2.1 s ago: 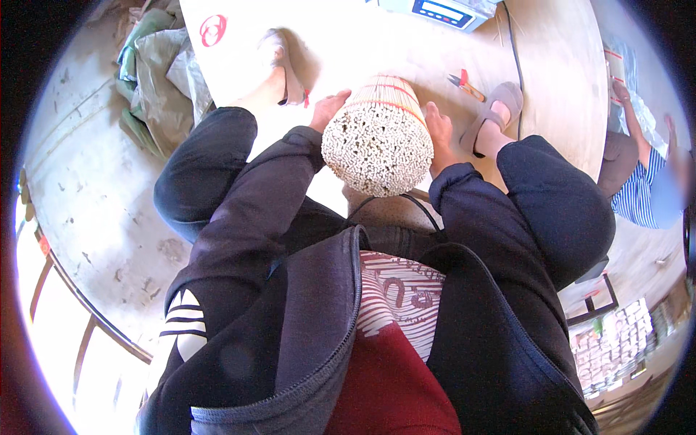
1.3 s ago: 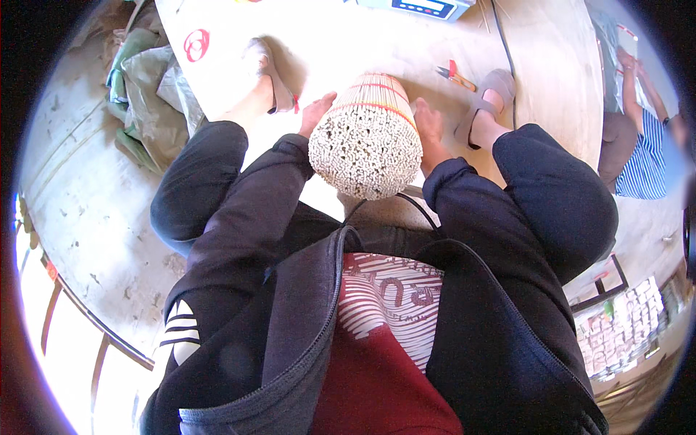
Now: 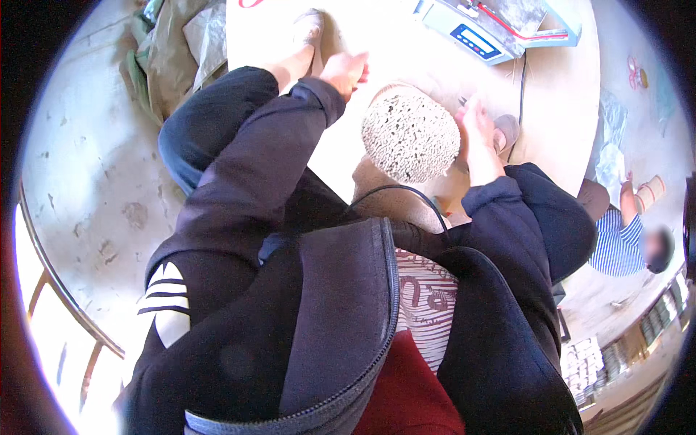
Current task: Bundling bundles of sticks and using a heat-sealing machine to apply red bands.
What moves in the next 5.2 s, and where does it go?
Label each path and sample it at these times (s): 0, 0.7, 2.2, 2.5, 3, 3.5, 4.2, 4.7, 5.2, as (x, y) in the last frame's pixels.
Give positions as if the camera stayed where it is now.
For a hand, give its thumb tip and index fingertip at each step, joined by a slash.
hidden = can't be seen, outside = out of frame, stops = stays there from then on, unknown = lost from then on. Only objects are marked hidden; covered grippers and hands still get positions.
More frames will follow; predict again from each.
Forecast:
bundle of sticks with red bands: (410, 133) (410, 133) (410, 133) (410, 133) (410, 133) (351, 106) (406, 15) outside (342, 43)
left hand: (370, 54)/(369, 67) outside outside outside outside (310, 72)/(328, 84) (301, 32)/outside (213, 7)/outside outside
right hand: (469, 100)/(460, 109) (384, 127)/(414, 72) (389, 125)/(405, 68) (385, 124)/(402, 60) (376, 124)/(392, 71) (402, 93)/(388, 108) (524, 77)/(492, 18) unknown

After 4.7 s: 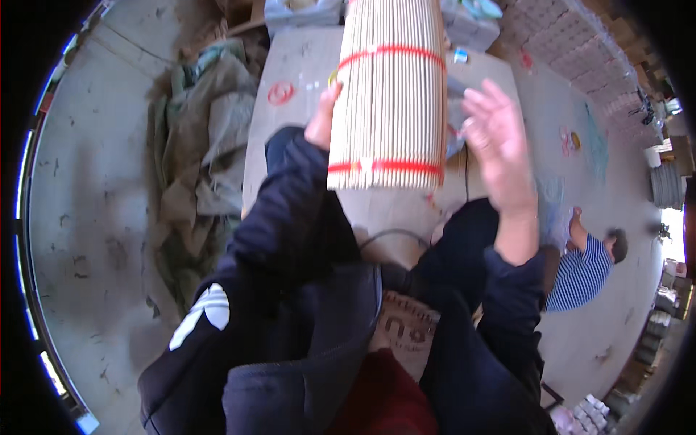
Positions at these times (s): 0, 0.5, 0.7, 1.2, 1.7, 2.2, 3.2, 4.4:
bundle of sticks with red bands: (388, 92) (379, 115) (369, 111) (363, 78) (380, 87) (467, 120) (539, 163) (507, 191)
left hand: (327, 83)/(375, 83) (324, 76)/(366, 75) (314, 84)/(355, 77) (281, 105)/(332, 93) (319, 114)/(374, 104) unknown
right hand: (471, 119)/(483, 85) (412, 198)/(433, 122) (405, 187)/(427, 114) (401, 182)/(418, 103) (476, 13)/outside (480, 23)/outside (562, 170)/(541, 165) (494, 161)/(489, 160)

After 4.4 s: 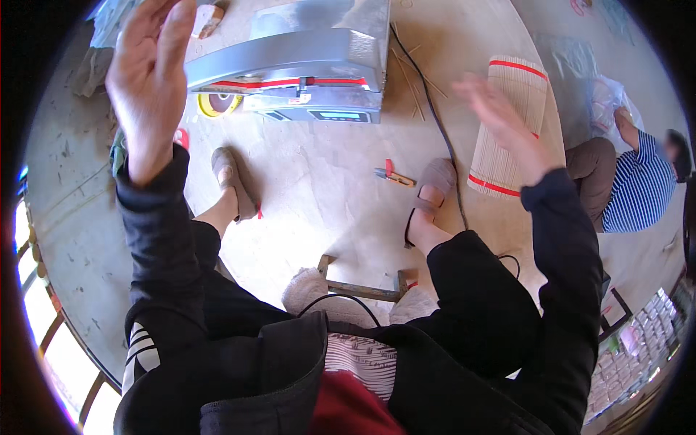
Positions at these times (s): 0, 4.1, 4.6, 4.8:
right hand: (467, 84)/(465, 77) (361, 395)/(370, 376) (462, 288)/(465, 290) (449, 292)/(458, 290)

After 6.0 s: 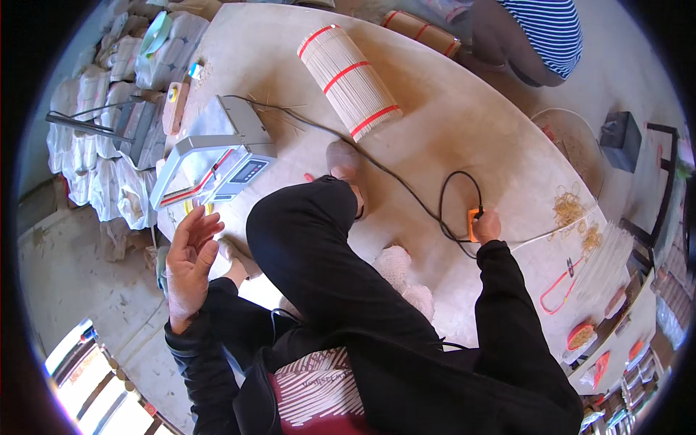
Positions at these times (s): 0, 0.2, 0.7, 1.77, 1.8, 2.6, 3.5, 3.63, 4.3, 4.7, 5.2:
orange power strip: (474, 224) (474, 226) (497, 229) (490, 237) (492, 233) (463, 245) (458, 224) (454, 226) (475, 271) (474, 294) (454, 253)
black power cord with plug: (442, 212) (443, 215) (465, 299) (437, 334) (436, 332) (480, 275) (565, 334) (565, 349) (544, 284) (515, 299) (524, 334)
left hand: (216, 242)/(203, 208) (216, 241)/(203, 204) (468, 202)/(459, 180) (499, 249)/(491, 251) (499, 248)/(490, 249) (476, 238)/(473, 235) (475, 230)/(479, 208) (468, 227)/(475, 206) (481, 284)/(508, 228) (479, 309)/(502, 269) (464, 268)/(479, 206)
right hand: (476, 218)/(482, 217) (476, 221)/(479, 219) (498, 252)/(504, 241) (459, 270)/(467, 262) (458, 269)/(468, 261) (483, 221)/(492, 209) (602, 283)/(593, 304) (595, 304)/(578, 327) (521, 291)/(527, 273) (492, 297)/(503, 276) (505, 373)/(498, 379)

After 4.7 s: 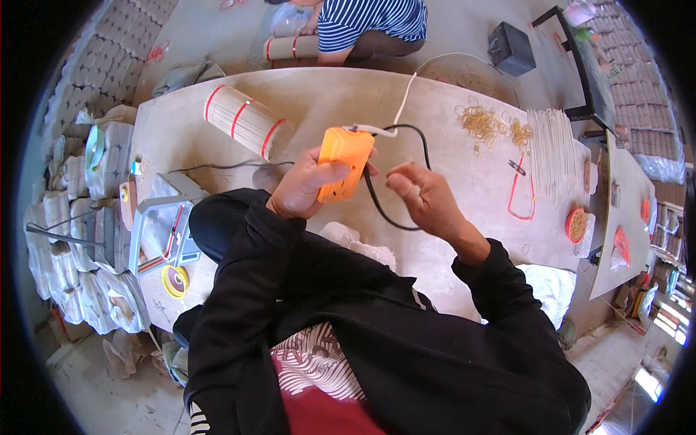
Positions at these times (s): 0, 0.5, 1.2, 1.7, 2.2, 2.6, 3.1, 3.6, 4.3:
orange power strip: (344, 164) (316, 150) (319, 161) (332, 168) (322, 162) (377, 202) (385, 222) (386, 227) hidden
black power cord with plug: (419, 174) (429, 179) (416, 160) (397, 233) (423, 158) (393, 134) (388, 166) (389, 198) (401, 216)
left hand: (348, 166)/(368, 146) (315, 146)/(328, 121) (316, 145)/(341, 141) (341, 164)/(353, 154) (326, 155)/(338, 146) (379, 222)/(385, 196) (375, 241)/(375, 218) (380, 246)/(375, 230) (344, 227)/(346, 224)
right hand: (391, 180)/(397, 165) (450, 230)/(437, 230) (450, 176)/(460, 182) (377, 201)/(366, 190) (445, 152)/(435, 143) (405, 113)/(395, 106) (372, 215)/(372, 212) (370, 227)/(366, 216) (433, 237)/(431, 219)

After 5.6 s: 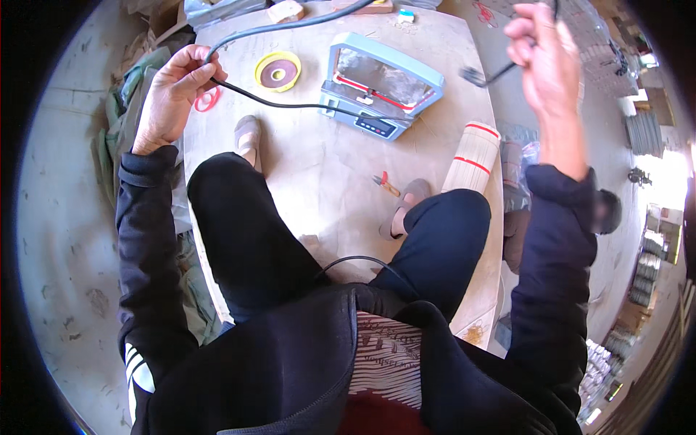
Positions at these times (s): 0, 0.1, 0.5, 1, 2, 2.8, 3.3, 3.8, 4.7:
blue-gray heat-sealing banding machine: (378, 89) (378, 89) (378, 89) (379, 86) (377, 97) (370, 115) (338, 180) (302, 219) (325, 178)
black power cord with plug: (283, 27) (276, 18) (286, 33) (311, 60) (364, 57) (382, 72) (340, 137) (303, 183) (355, 126)
left hand: (208, 64)/(213, 61) (211, 54)/(217, 54) (231, 63)/(232, 68) (255, 72)/(257, 76) (324, 69)/(323, 73) (301, 86)/(303, 86) (267, 104)/(269, 103) (274, 160)/(278, 160) (311, 142)/(303, 152)
right hand: (540, 9)/(518, 7) (493, 0)/(474, 1) (437, 1)/(421, 3) (427, 53)/(423, 60) (438, 80)/(436, 97) (432, 116)/(417, 117) (386, 154)/(373, 156) (370, 169)/(364, 173) (385, 190)/(384, 188)

